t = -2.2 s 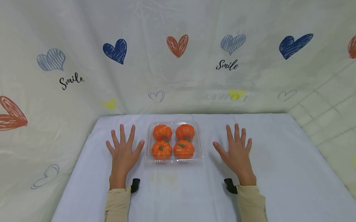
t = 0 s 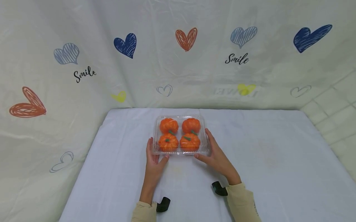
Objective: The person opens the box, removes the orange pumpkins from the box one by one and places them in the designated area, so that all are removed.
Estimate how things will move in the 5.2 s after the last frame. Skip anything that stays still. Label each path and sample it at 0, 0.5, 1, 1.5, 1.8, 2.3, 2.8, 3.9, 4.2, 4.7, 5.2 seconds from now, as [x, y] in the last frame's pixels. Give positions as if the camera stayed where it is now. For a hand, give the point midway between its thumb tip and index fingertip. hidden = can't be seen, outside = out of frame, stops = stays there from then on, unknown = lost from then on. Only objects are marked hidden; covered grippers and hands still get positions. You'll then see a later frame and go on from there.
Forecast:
right hand: [204, 142] [204, 142] [203, 141] [208, 140] [209, 140] [210, 138] [213, 130] [216, 107] [215, 110] [215, 113] [201, 117]

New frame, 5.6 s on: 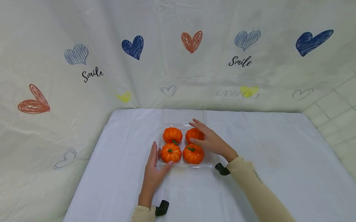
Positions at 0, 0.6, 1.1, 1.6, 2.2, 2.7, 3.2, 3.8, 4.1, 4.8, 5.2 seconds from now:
small orange pumpkin: [195, 136] [194, 137] [194, 137] [194, 135] [198, 130] [203, 128] [210, 129] [221, 129] [225, 130] [223, 133] [222, 135]
right hand: [194, 131] [197, 136] [198, 135] [198, 133] [203, 129] [211, 125] [219, 126] [232, 127] [235, 129] [235, 132] [235, 134]

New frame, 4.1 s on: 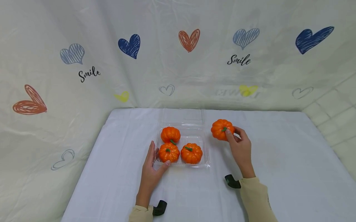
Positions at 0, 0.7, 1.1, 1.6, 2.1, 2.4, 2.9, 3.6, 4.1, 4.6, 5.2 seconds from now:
small orange pumpkin: [222, 129] [220, 133] [220, 135] stops
right hand: [234, 128] [233, 131] [233, 133] [233, 136] [237, 131] [240, 127] [225, 127] [199, 137] [190, 143] [188, 149] [189, 151]

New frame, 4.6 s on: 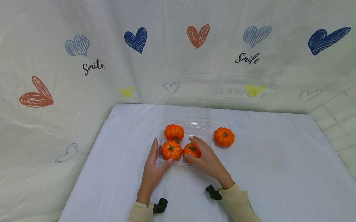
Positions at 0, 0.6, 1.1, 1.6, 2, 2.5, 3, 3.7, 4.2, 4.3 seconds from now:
small orange pumpkin: [193, 152] [193, 152] [192, 149] [196, 148] [204, 146] [216, 144] [226, 146] [228, 152] [226, 156] [226, 155]
right hand: [192, 148] [193, 150] [193, 148] [197, 146] [205, 144] [218, 142] [227, 142] [229, 149] [228, 154] [228, 154]

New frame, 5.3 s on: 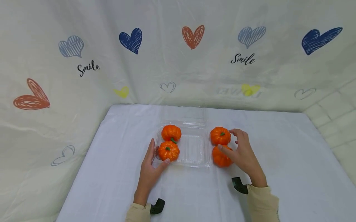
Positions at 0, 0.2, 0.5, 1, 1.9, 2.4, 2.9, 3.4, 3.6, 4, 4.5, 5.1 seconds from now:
small orange pumpkin: [171, 133] [171, 133] [171, 133] [171, 133] [171, 133] [171, 134] [172, 132] [178, 130] [181, 130] [188, 130] [195, 129] [208, 126]
right hand: [229, 140] [227, 135] [218, 130] [196, 125] [172, 129] [172, 133] [174, 131] [181, 128] [185, 128] [194, 126] [203, 124] [217, 121]

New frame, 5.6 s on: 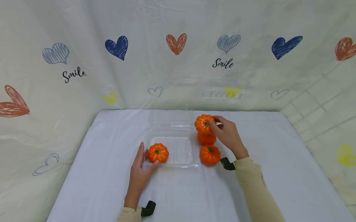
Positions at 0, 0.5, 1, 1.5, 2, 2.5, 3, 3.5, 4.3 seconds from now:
small orange pumpkin: [205, 125] [219, 126] [227, 131] [227, 137] stops
right hand: [215, 120] [229, 121] [238, 127] [238, 132] [238, 134] [245, 131] [231, 128] [204, 128] [173, 139]

